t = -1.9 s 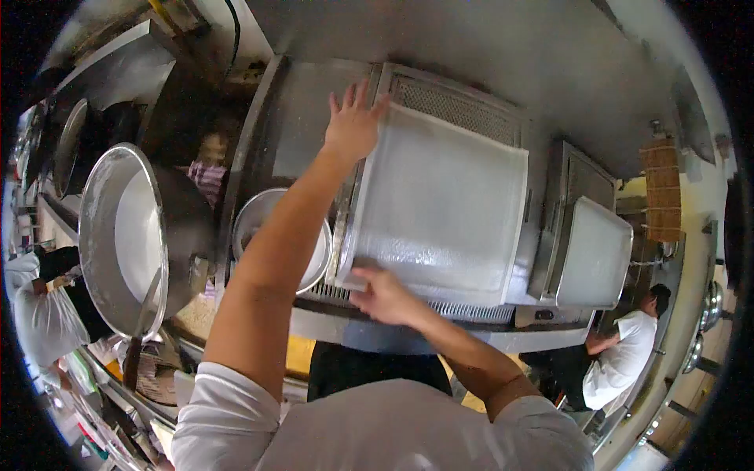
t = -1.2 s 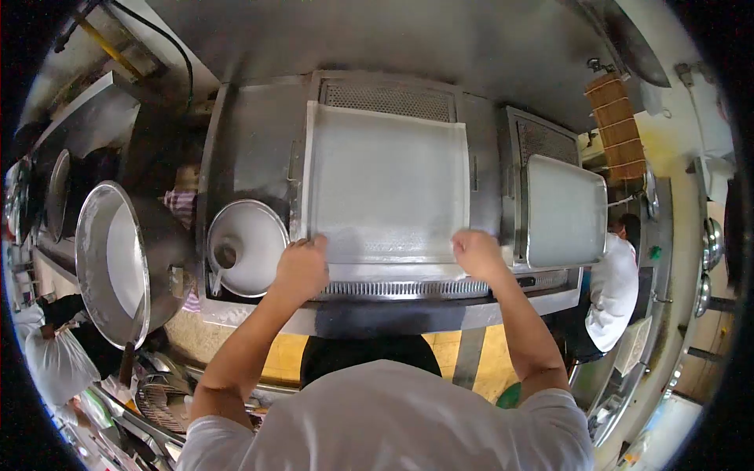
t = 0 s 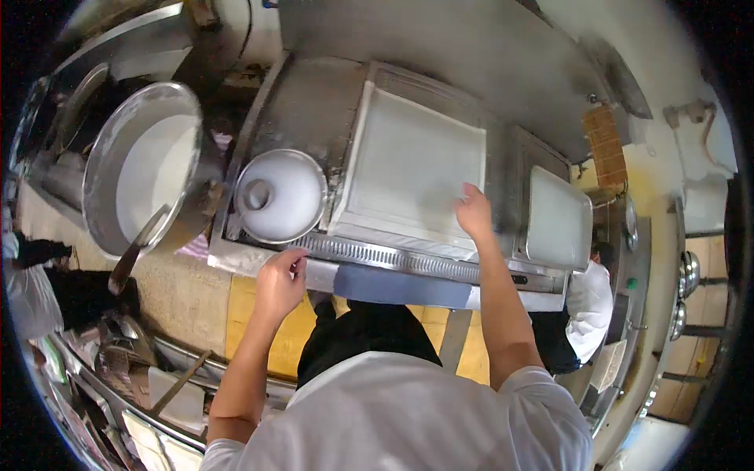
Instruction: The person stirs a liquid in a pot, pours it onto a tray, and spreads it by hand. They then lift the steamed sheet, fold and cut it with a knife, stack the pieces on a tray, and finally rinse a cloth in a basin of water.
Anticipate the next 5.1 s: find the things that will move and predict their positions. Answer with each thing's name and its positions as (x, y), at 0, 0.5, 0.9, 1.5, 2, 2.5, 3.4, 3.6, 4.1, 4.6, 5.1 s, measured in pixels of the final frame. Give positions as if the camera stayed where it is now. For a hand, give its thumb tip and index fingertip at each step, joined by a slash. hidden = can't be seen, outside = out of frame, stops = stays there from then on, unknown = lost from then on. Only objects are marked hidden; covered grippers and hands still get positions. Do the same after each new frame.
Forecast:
ladle with wooden handle: (137, 250) (137, 250) (137, 250) (137, 250) (143, 216) (152, 184) (173, 167) (172, 175) (159, 204) (171, 180) (176, 164)
left hand: (302, 262)/(303, 254) (314, 297)/(312, 287) (398, 282)/(399, 272) (293, 315)/(286, 302) (149, 362)/(143, 351) (138, 338)/(132, 327) (131, 263)/(131, 258) stops
right hand: (457, 200)/(465, 185) (392, 209)/(395, 218) (480, 237)/(477, 234) (329, 303)/(314, 292) (111, 306)/(95, 315) (140, 208)/(146, 204) (184, 193)/(178, 179) (166, 202)/(173, 193) (162, 237)/(161, 225) (148, 207)/(156, 191) (187, 199)/(184, 179)

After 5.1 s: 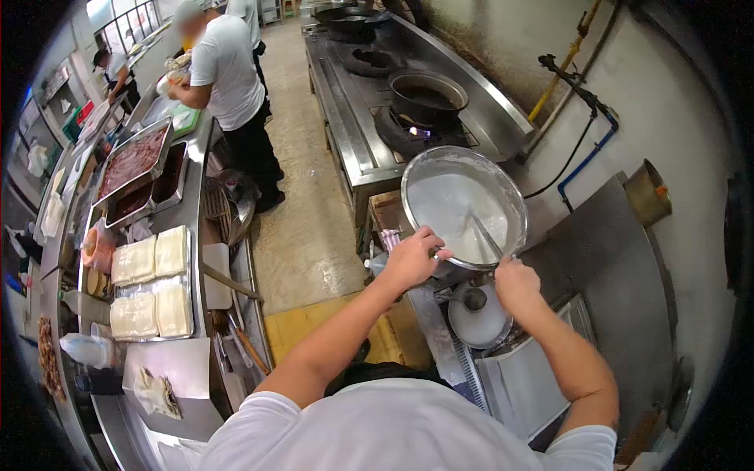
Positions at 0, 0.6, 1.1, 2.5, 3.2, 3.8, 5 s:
ladle with wooden handle: (488, 239) (469, 241) (500, 258) (530, 287) (503, 188) (461, 162) (403, 178)
metal measuring cup with handle: (474, 299) (474, 299) (474, 299) hidden (478, 299) (549, 257) (449, 209)
left hand: (450, 254)/(440, 247) (450, 254)/(441, 247) (451, 254)/(442, 247) (530, 318)/(545, 313) (513, 187)/(521, 180) (463, 157)/(462, 149) (419, 189)/(420, 181)
right hand: (505, 277)/(511, 266) (487, 276)/(490, 275) (522, 270)/(532, 275) (563, 343)/(547, 325) (464, 295)/(461, 297) (527, 264)/(524, 264) (466, 219)/(468, 221)

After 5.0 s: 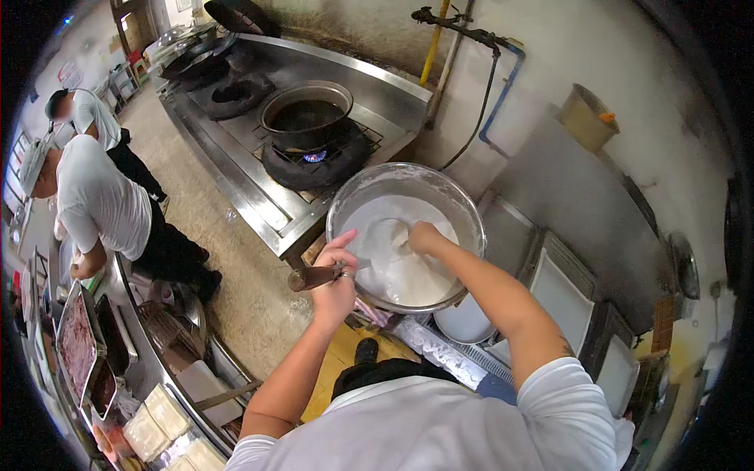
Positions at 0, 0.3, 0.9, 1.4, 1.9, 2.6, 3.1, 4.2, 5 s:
ladle with wooden handle: (333, 272) (350, 282) (481, 291) stops
metal measuring cup with handle: (389, 238) (415, 233) (566, 292) (577, 325) (567, 331) (574, 335) (597, 305) (611, 325) (494, 307)
left hand: (355, 264)/(353, 261) (364, 278)/(339, 256) (483, 348)/(479, 343) (524, 366)/(521, 363) (518, 362)/(516, 358) (513, 352)/(512, 348) (543, 361)/(539, 340) (578, 320)/(573, 299) (458, 332)/(458, 323)
right hand: (413, 242)/(415, 241) (436, 247)/(439, 251) (570, 308)/(571, 316) (570, 340)/(572, 345) (561, 345)/(560, 349) (570, 350)/(569, 352) (587, 329)/(592, 318) (591, 357)/(598, 340) (491, 331)/(486, 327)

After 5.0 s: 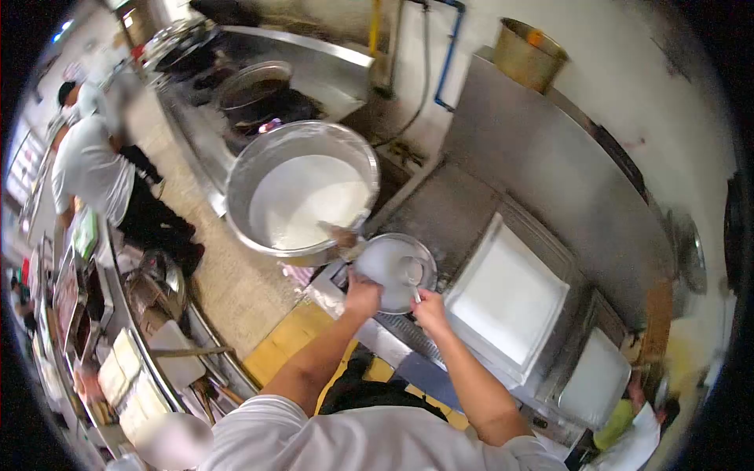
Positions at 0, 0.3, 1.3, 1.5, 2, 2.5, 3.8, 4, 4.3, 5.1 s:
metal measuring cup with handle: (411, 272) (395, 270) (398, 278) stops
steel steamer lid with rag on its handle: hidden hidden (196, 470) (196, 470) (196, 470) outside (493, 396) (535, 367) (556, 321) (513, 286)
left hand: (376, 299)/(380, 289) (361, 315)/(365, 309) (295, 458)/(288, 452) outside outside outside outside (463, 455)/(466, 441) (441, 388)/(442, 375) (405, 331)/(405, 321)
right hand: (414, 302)/(410, 297) (388, 296)/(391, 294) (314, 445)/(305, 429) (275, 464)/(264, 451) outside outside (514, 426)/(523, 417) (565, 381)/(574, 373) (583, 313)/(593, 309) (546, 269)/(557, 269)

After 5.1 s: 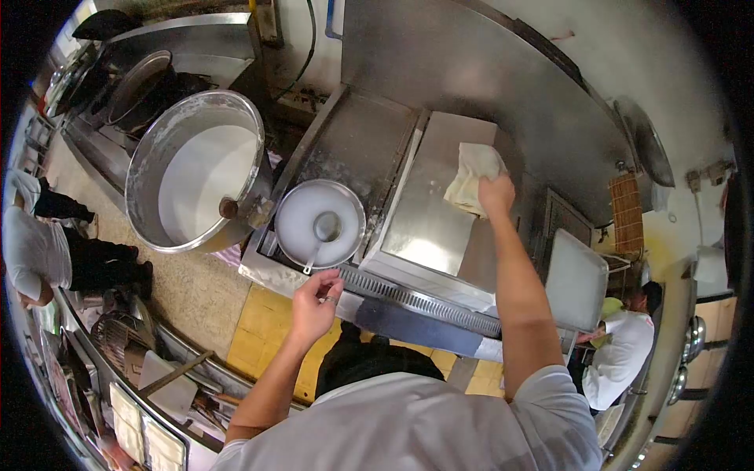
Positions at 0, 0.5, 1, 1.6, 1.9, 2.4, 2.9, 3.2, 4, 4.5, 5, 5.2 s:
white steaming cloth: outside outside outside outside outside outside outside outside (408, 424) (552, 346) (570, 278) (566, 280)
left hand: (339, 285)/(337, 273) (350, 276)/(348, 265) (353, 335)/(347, 322) (374, 465)/(359, 461) outside outside outside outside outside (621, 390)/(629, 385) (579, 318)/(577, 309) (573, 335)/(573, 327)
right hand: (485, 178)/(498, 175) (479, 179)/(494, 173) (461, 247)/(470, 233) (383, 438)/(372, 430) outside/(356, 469) outside outside outside (462, 451)/(450, 441) (598, 345)/(600, 340) (612, 298)/(613, 289) (647, 267)/(650, 256)

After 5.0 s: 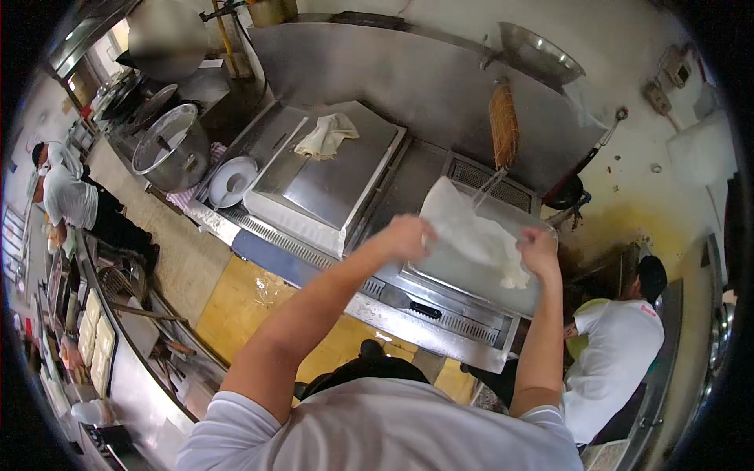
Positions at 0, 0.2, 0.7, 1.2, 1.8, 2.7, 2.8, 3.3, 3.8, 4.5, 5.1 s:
left hand: (428, 250)/(428, 240) (418, 273)/(420, 263) (288, 337)/(284, 332) (300, 347)/(299, 339) (202, 405)/(202, 397) (194, 460)/(194, 459) (192, 456)/(192, 457) outside outside stops
right hand: (520, 243)/(525, 233) (519, 155)/(533, 147) (570, 154)/(575, 153) (455, 266)/(459, 264) (197, 409)/(197, 401) (182, 458)/(183, 451) (181, 446)/(180, 439) (156, 403)/(152, 400) (148, 336)/(146, 332) outside/(152, 467) outside

